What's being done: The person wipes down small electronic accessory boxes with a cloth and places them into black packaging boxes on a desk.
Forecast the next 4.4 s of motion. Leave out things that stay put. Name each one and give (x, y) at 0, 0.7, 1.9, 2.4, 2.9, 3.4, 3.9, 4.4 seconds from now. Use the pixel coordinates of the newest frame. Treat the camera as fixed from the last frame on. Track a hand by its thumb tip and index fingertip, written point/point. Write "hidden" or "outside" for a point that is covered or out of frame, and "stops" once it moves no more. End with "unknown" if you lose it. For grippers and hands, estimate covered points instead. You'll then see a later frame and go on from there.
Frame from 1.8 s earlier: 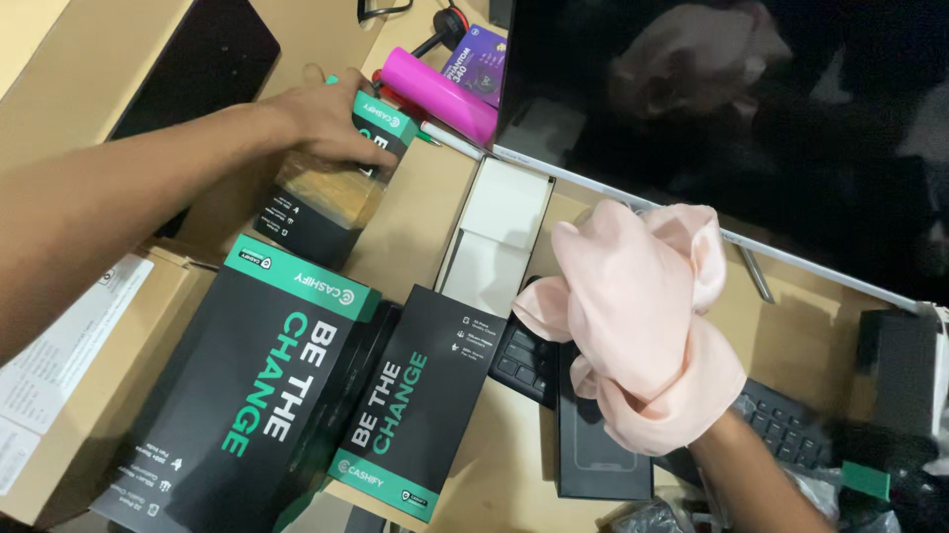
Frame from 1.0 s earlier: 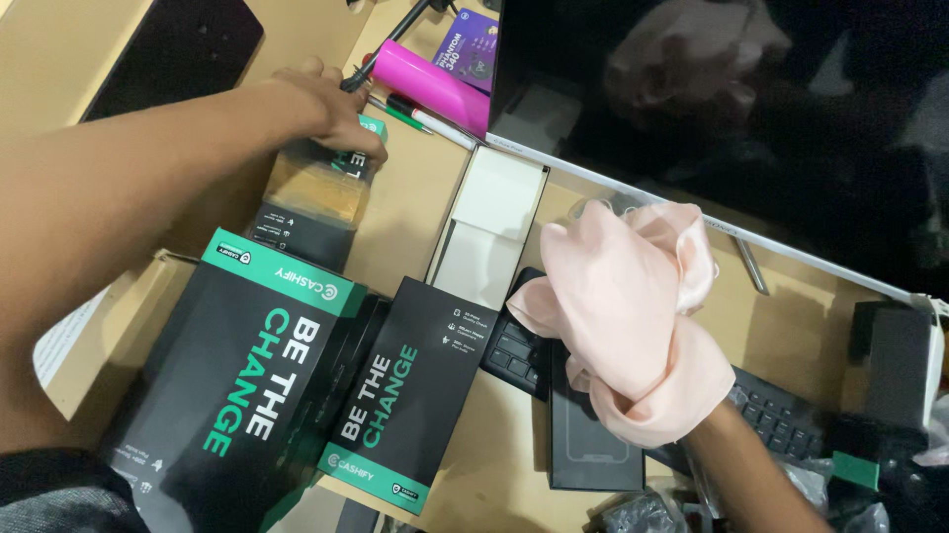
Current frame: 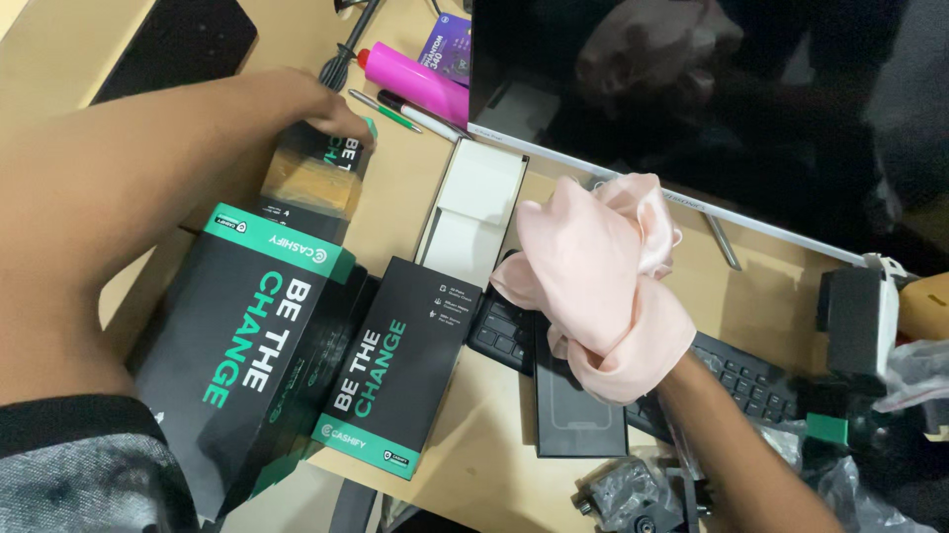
pink satin cloth: (596, 281) (582, 339) (503, 348) (491, 341) (606, 325) (499, 84) (391, 57) (385, 115)
taped black and green Cashify box: (313, 181) (311, 182) (295, 201) stops
black and green Cashify box without tape: (397, 364) (397, 364) (375, 359) (393, 367) (453, 357) (305, 87) (307, 92) (283, 131)
left hand: (371, 152)/(340, 122) (363, 143)/(340, 127) (375, 509)/(446, 417) (371, 467)/(435, 408) (453, 506)/(506, 458) (286, 226)/(358, 114) (261, 188)/(340, 93) (304, 165)/(334, 98)
right hand: (520, 270)/(561, 253) (516, 317)/(540, 304) (474, 394)/(497, 366) (464, 376)/(483, 346) (491, 336)/(515, 308) (416, 127)/(442, 92) (345, 99)/(354, 71) (343, 124)/(346, 95)

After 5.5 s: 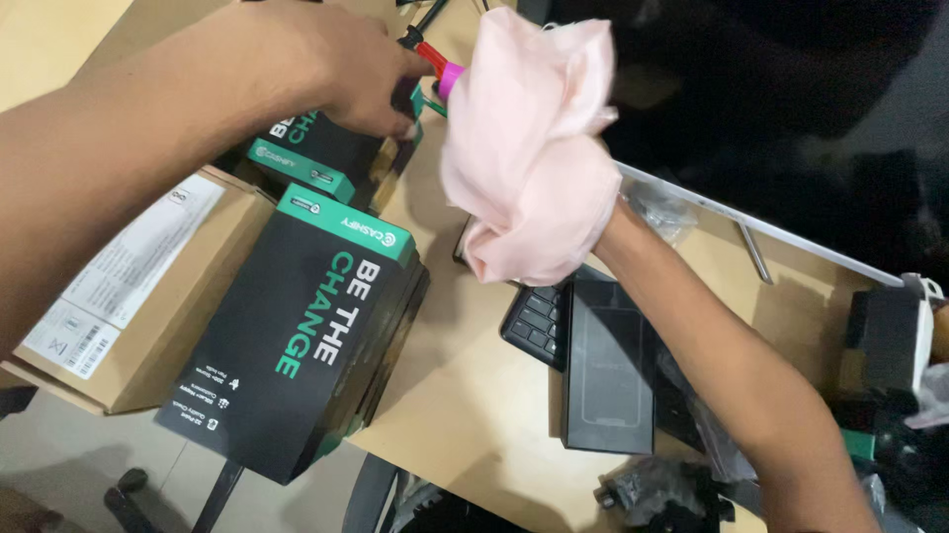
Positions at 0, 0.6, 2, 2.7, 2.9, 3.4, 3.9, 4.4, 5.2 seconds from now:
pink satin cloth: (528, 148) (697, 320) (725, 343) (643, 395) (700, 364) (711, 375) (793, 420) outside outside
black and green Cashify box without tape: (326, 126) (341, 82) stops
black box with phone outline: (609, 366) (609, 366) (621, 358) (618, 299) (613, 373) (609, 339) (633, 355) (682, 358) (682, 358)
taped black and green Cashify box: (864, 432) (864, 432) (864, 432) (864, 432) (864, 432) (864, 432) (864, 432) (884, 440) (922, 455)
small black and white accessory box: (890, 343) (890, 343) (890, 343) (890, 343) (890, 343) (890, 343) (890, 343) (890, 343) (918, 318)
left hand: (410, 147)/(432, 69) (621, 494)/(631, 400) (605, 354)/(627, 338) (594, 329)/(629, 323) (599, 334)/(629, 331) (614, 322)/(620, 310) (638, 332)/(619, 289) (869, 464)/(915, 453) outside
right hand: (479, 171)/(484, 140) (723, 313)/(734, 292) (742, 361)/(781, 314) (632, 436)/(654, 396) (686, 394)/(732, 343) (655, 424)/(649, 370) (803, 441)/(796, 393) outside outside

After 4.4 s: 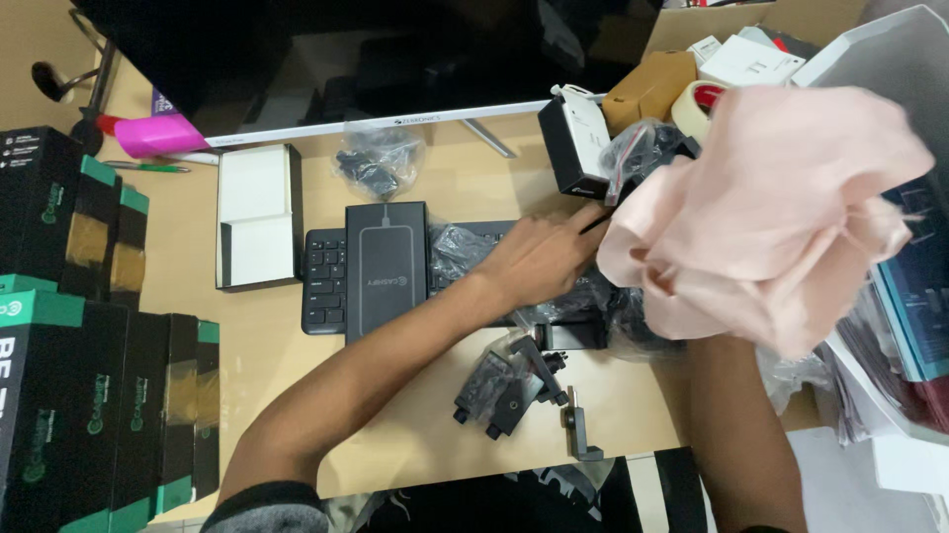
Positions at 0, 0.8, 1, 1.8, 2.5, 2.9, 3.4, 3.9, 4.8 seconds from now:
pink satin cloth: (768, 215) (804, 189) (761, 188) (670, 202) (371, 311) (357, 324) (338, 259) (443, 215) (479, 194)
taped black and green Cashify box: (609, 228) (622, 221) (606, 230) (430, 217) (292, 371) (264, 286) (285, 246) (361, 273) (366, 273)
flattened taped box sleeve: hidden (635, 85) (587, 98) (524, 162) stops
black box lid with green print: hidden (688, 75) (637, 101) (591, 153) (554, 195) stops
masking tape roll: (700, 107) (700, 107) (656, 155) (636, 169) (619, 181) stops
small black and white accessory box: (575, 142) (544, 122) (488, 170) hidden hidden hidden hidden hidden hidden
left hand: (585, 255)/(607, 225) (638, 236)/(629, 214) (631, 241)/(627, 212) (409, 190)/(400, 179) (239, 344)/(280, 317) (179, 307)/(225, 310) (214, 288)/(265, 235) (189, 235)/(305, 204) (270, 276)/(267, 184)
right hand: (677, 201)/(664, 155) (704, 174)/(695, 134) (680, 172)/(669, 133) (598, 206)/(584, 170) (402, 284)/(386, 257) (377, 363)/(357, 349) (348, 311)/(347, 277) (437, 241)/(434, 217) (477, 212)/(465, 201)

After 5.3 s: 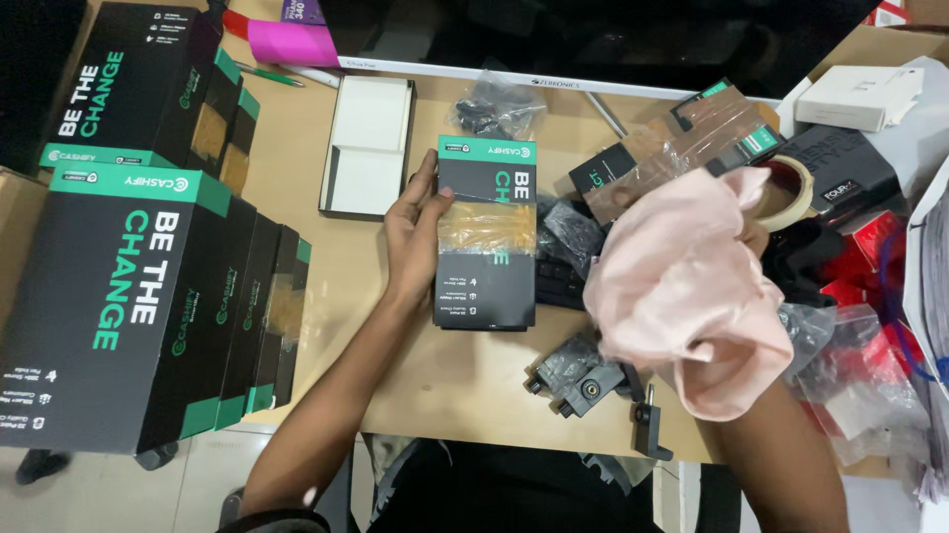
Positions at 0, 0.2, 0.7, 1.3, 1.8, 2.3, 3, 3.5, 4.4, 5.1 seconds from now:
pink satin cloth: (690, 289) (657, 344) (639, 357) (625, 371) (576, 375) (554, 368) (555, 367) (481, 259) (171, 103) (218, 106)
black box with phone outline: (486, 327) hidden hidden hidden hidden (432, 298) (445, 269) (267, 166) hidden (124, 84)
taped black and green Cashify box: (486, 231) (493, 236) (492, 246) (491, 261) (480, 265) (498, 259) (519, 230) (379, 115) (111, 31) (80, 66)
left hand: (448, 193)/(434, 154) (454, 199)/(438, 161) (454, 209)/(443, 162) (457, 232)/(469, 182) (468, 304)/(425, 246) (473, 343)/(427, 257) (476, 338)/(431, 253) (310, 331)/(154, 170) (8, 33)/outside (49, 117)/outside
right hand: (653, 259)/(618, 235) (620, 341)/(584, 331) (634, 342)/(590, 330) (647, 343)/(590, 311) (565, 326)/(541, 276) (533, 307)/(523, 279) (547, 299)/(537, 285) (452, 151)/(438, 145) outside/(111, 22) (161, 48)/(179, 35)

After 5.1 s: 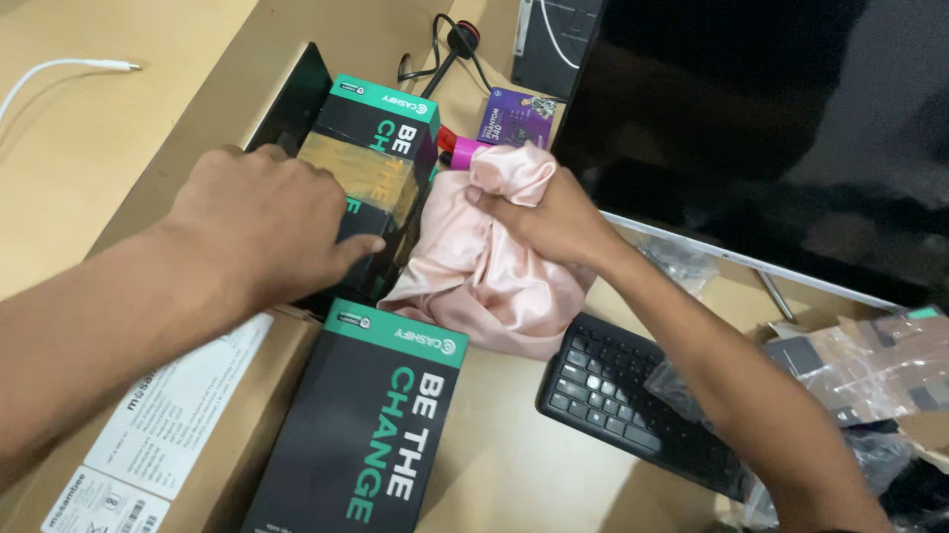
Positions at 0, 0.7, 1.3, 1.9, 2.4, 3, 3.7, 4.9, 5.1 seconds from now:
pink satin cloth: (492, 255) (781, 492) outside outside outside outside (838, 457) (910, 403) (913, 418)
taped black and green Cashify box: (359, 175) (373, 159) stops
flattened taped box sleeve: (867, 367) (867, 367) (867, 367) (864, 368) hidden hidden hidden (735, 436) (711, 440)
black box lid with green print: (919, 436) (919, 436) (919, 436) (856, 428) (727, 472) (720, 354) (702, 414) (718, 448) hidden
left hand: (377, 258)/(301, 238) outside outside/(864, 465) (868, 478)/(885, 364) (772, 459)/(793, 469) (690, 434)/(721, 427) (694, 442)/(720, 432) (745, 512)/(707, 413) (731, 479)/(673, 390)
right hand: (470, 200)/(477, 184) (826, 423)/(833, 421) outside outside (874, 530)/outside outside (768, 485)/(781, 460) (881, 405)/(925, 388) (903, 424)/(924, 405)

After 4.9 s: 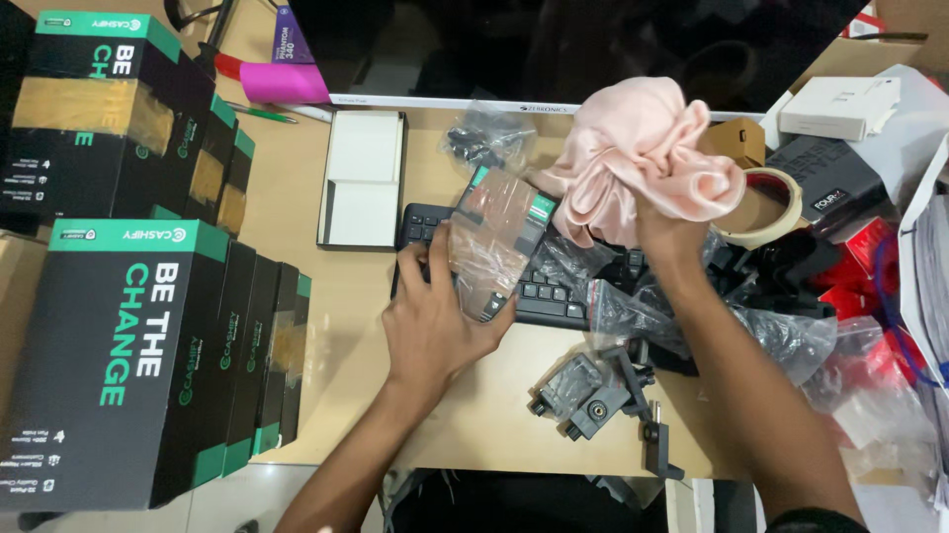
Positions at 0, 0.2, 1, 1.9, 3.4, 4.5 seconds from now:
pink satin cloth: (641, 160) (644, 172) (616, 191) (523, 279) (507, 277) (632, 137)
flattened taped box sleeve: (494, 240) (475, 256) (476, 285) stops
black box lid with green print: (497, 259) hidden hidden hidden (435, 289) (419, 267)
black box tray with white insert: (362, 178) (362, 178) (371, 188) (497, 215) (452, 291) hidden
left hand: (509, 299)/(441, 222) (494, 277)/(422, 217) (414, 209)/(329, 129) (486, 250)/(446, 169) (422, 266)/(450, 241) (364, 263)/(442, 205)
right hand: (617, 171)/(652, 142) (634, 179)/(653, 158) (612, 217)/(608, 190) (503, 338)/(467, 291) (494, 307)/(481, 278) (649, 150)/(640, 127)

